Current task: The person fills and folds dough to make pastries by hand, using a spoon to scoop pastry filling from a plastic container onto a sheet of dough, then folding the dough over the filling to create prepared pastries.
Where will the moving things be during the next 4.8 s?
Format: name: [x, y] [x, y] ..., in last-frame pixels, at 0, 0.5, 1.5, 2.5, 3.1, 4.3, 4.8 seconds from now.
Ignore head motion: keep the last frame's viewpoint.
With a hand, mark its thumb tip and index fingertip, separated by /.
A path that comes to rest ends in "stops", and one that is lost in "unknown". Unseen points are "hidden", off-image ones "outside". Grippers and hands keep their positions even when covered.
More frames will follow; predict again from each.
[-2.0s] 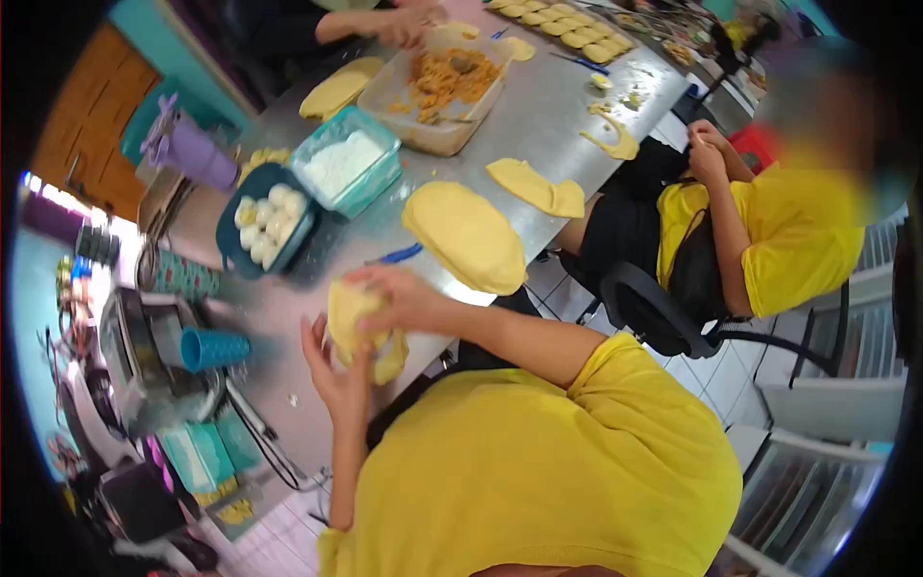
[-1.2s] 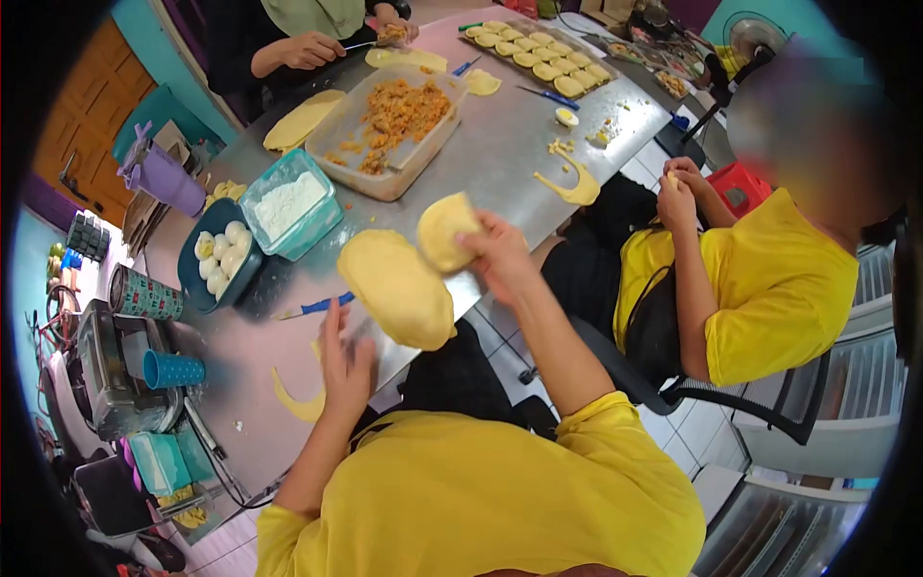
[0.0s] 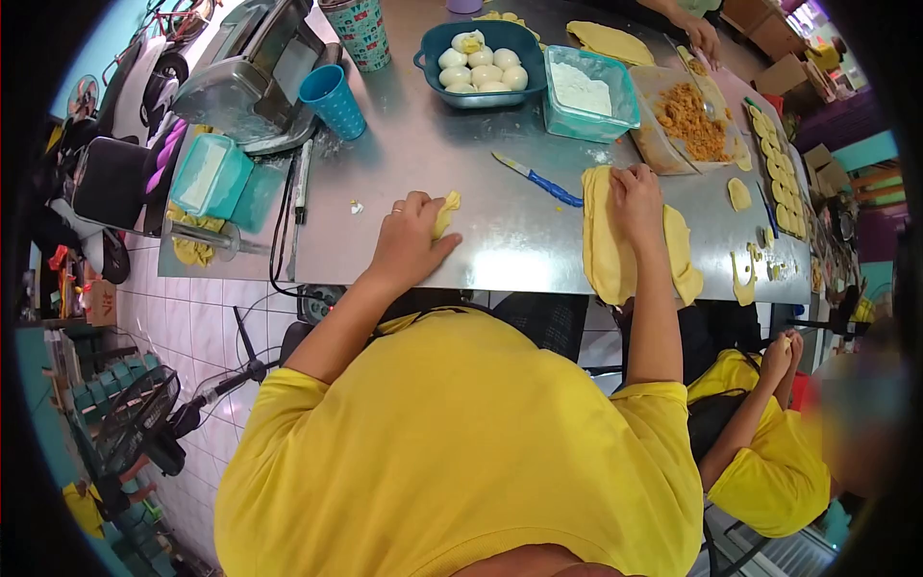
dough trimming scrap: [446, 213] [453, 198] [406, 148] stops
oblong dough sheet: [609, 238] [612, 234] [612, 234] [617, 242] [619, 245] [538, 228] [465, 189]
left hand: [451, 224]/[440, 206] [442, 197]/[445, 188] [482, 206]/[486, 175] [618, 195]/[618, 175] [613, 209]/[627, 188] [534, 214]/[527, 185] [439, 260]/[441, 251]
right hand: [615, 181]/[615, 174] [618, 182]/[621, 177] [621, 188]/[627, 186] [630, 204]/[637, 205] [629, 206]/[630, 199] [572, 197]/[573, 185] [480, 255]/[476, 246]

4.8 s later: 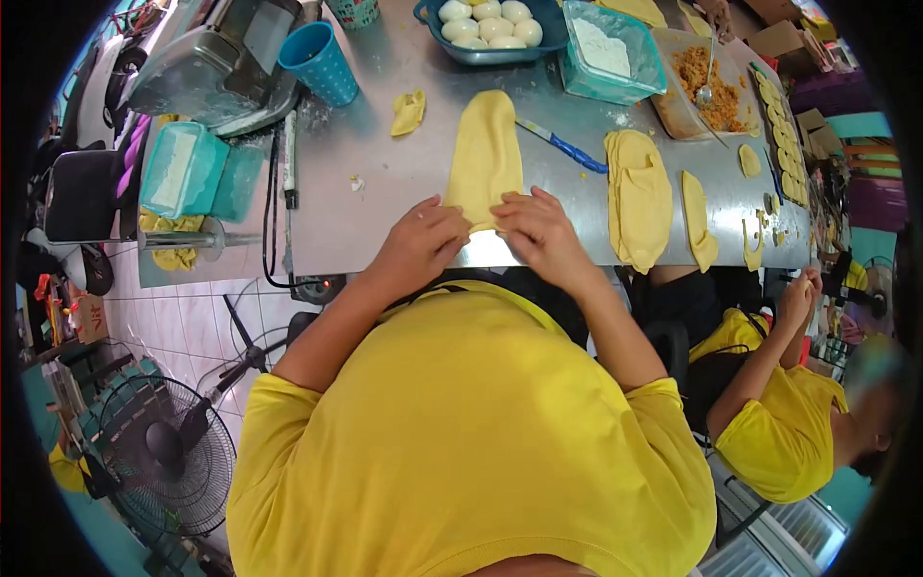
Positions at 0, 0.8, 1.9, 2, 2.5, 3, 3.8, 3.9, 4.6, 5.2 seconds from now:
oblong dough sheet: [485, 159] [503, 32] [496, 152] stops
blue-handled knife: [562, 146] [562, 146] [560, 141] [560, 137] [578, 144] [610, 146] [581, 147] stops
left hand: [460, 239]/[463, 230] outside [495, 255]/[503, 207] [499, 257]/[504, 210] [519, 196]/[517, 149] [493, 233]/[495, 187] outside outside [485, 2]/outside [465, 30]/[460, 18]
right hand: [506, 231]/[502, 222] [545, 9]/[540, 10] [569, 154]/[571, 143] [577, 163]/[573, 154] [565, 178]/[568, 164] [575, 177]/[585, 163] [562, 176]/[566, 166] [566, 173]/[569, 164] stops

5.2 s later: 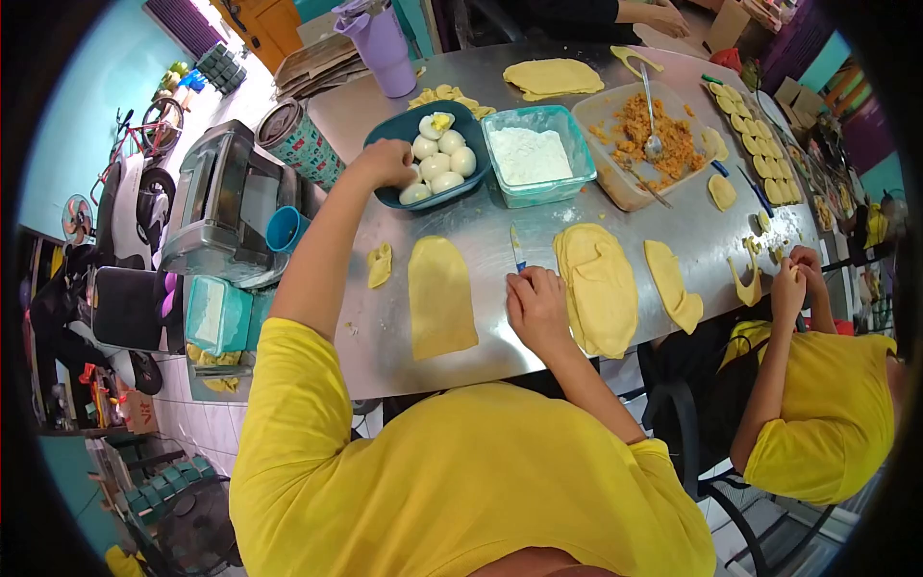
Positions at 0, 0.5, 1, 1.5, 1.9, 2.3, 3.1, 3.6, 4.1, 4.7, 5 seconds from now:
blue-handled knife: [519, 261] [520, 263] [526, 272] [539, 291] [529, 304] [525, 300] [515, 296] [528, 279] [515, 286] [517, 296] [508, 286]
peeled boiled egg: [411, 175] [415, 174] [490, 269] [505, 281] [503, 277] [504, 274] [508, 274] [508, 272] [491, 267] stops
left hand: [408, 177]/[403, 163] [426, 180]/[416, 165] [494, 284]/[489, 251] [509, 293]/[511, 271] [506, 285]/[502, 263] [510, 284]/[505, 264] [505, 284]/[502, 264] [499, 276]/[500, 255] [494, 275]/[488, 259] stops
right hand: [514, 290]/[511, 278] [515, 291]/[513, 278] [531, 292]/[536, 282] [543, 311]/[547, 299] [531, 323]/[537, 306] [530, 323]/[534, 307] [518, 315]/[519, 302] [529, 304]/[532, 293] [522, 309]/[525, 293] [522, 321]/[523, 306] [517, 312]/[517, 297]

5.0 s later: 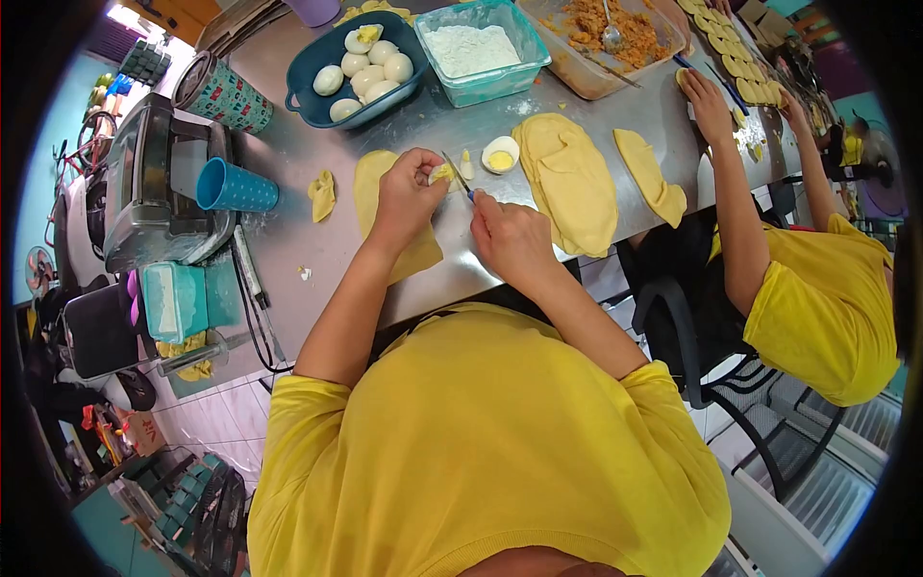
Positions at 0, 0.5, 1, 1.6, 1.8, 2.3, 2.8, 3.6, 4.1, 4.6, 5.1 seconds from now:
blue-handled knife: [466, 188] [471, 195] [468, 206] [460, 203] [460, 209] [451, 190] [472, 217] stops
peeled boiled egg: [444, 175] [445, 176] [451, 172] [453, 171] [452, 171] [459, 162] stops
boiled egg wedge: hidden hidden hidden [432, 179] [431, 179] [389, 250] [398, 256] stops
metal spoon: [611, 71] [611, 71] [611, 71] [611, 71] [611, 71] [611, 71] [611, 71] [620, 20] [634, 40] [648, 43] [642, 48]
left hand: [448, 182]/[441, 168] [444, 185]/[437, 171] [444, 184]/[437, 170] [434, 187]/[433, 172] [433, 185]/[431, 169] [393, 264]/[381, 238] [403, 265]/[395, 250] [394, 267]/[398, 241] stops
right hand: [480, 215]/[478, 198] [482, 223]/[482, 207] [478, 231]/[476, 217] [469, 221]/[470, 211] [470, 233]/[468, 220] [475, 226]/[467, 205] [613, 107]/[641, 89] [616, 10]/[615, 7] [634, 26]/[626, 35] [656, 23]/[645, 30] [651, 26]/[642, 32]

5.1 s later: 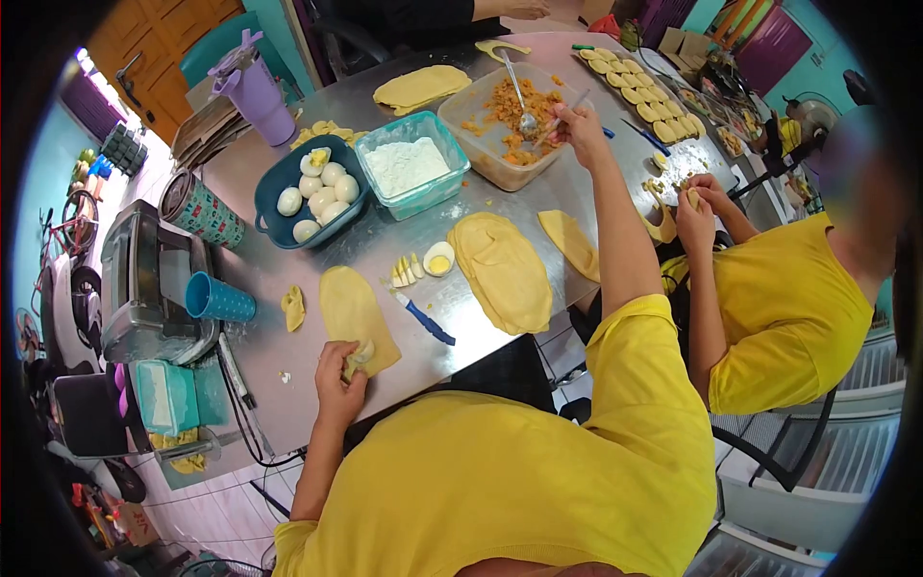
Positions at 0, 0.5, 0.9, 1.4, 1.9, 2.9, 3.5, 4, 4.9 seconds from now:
oblong dough sheet: [356, 319] [356, 319] [356, 319] [356, 319] [356, 319] [356, 319] [348, 318] [353, 313] [364, 346]
metal spoon: [552, 128] [554, 119] [396, 286] [379, 316] [427, 285] [513, 166] stops
left hand: [356, 372]/[356, 347] [358, 359]/[350, 339] [325, 331]/[325, 313] [363, 344]/[354, 328] [365, 351]/[357, 332] [343, 358]/[335, 341] [343, 350]/[341, 343] [337, 349]/[338, 341] [368, 367]/[340, 341]
right hand: [556, 105]/[550, 113] [580, 104]/[574, 105] [413, 256]/[412, 245] [385, 295]/[381, 285] [448, 257]/[448, 247] [369, 344]/[366, 340] [347, 292]/[348, 285] [323, 285]/[331, 277] [383, 395]/[370, 384]

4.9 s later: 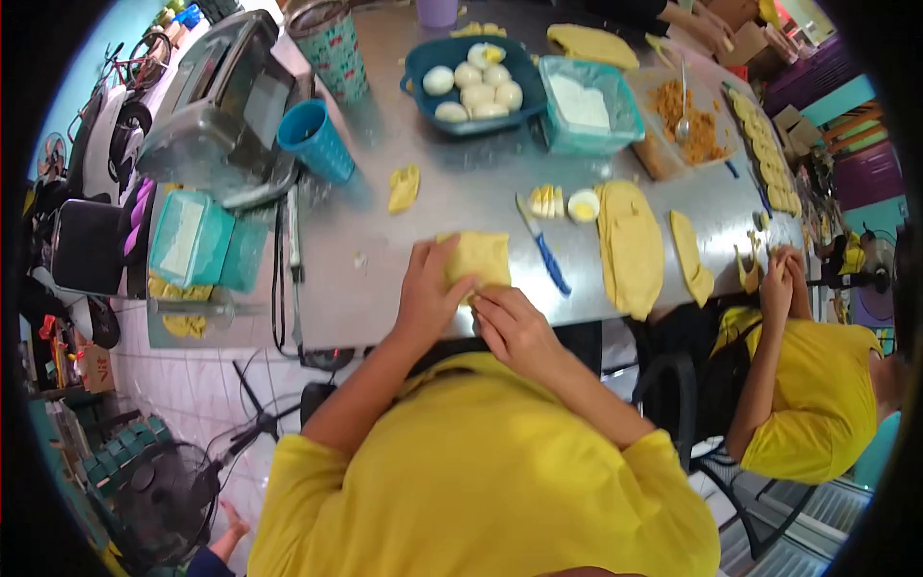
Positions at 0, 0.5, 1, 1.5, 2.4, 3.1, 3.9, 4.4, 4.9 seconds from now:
oblong dough sheet: [479, 260] [472, 244] [466, 243] [445, 255] [462, 263] [474, 271] [442, 272] [459, 255] [449, 262]
blue-handled knife: [544, 248] [544, 248] [544, 248] [544, 248] [544, 248] [544, 248] [538, 245] [461, 295] [463, 339]
left hand: [473, 283]/[456, 243] [464, 278]/[449, 240] [447, 259]/[443, 234] [433, 259]/[433, 233] [426, 270]/[444, 234] [420, 302]/[439, 283] [443, 317]/[442, 292] [434, 302]/[434, 282] [430, 303]/[430, 279]
right hand: [484, 320]/[477, 302] [503, 272]/[503, 231] [504, 281]/[504, 247] [480, 299]/[470, 272] [503, 263]/[501, 238] [496, 310]/[486, 289] [538, 258]/[529, 238] [446, 287]/[450, 252] [444, 305]/[443, 287]

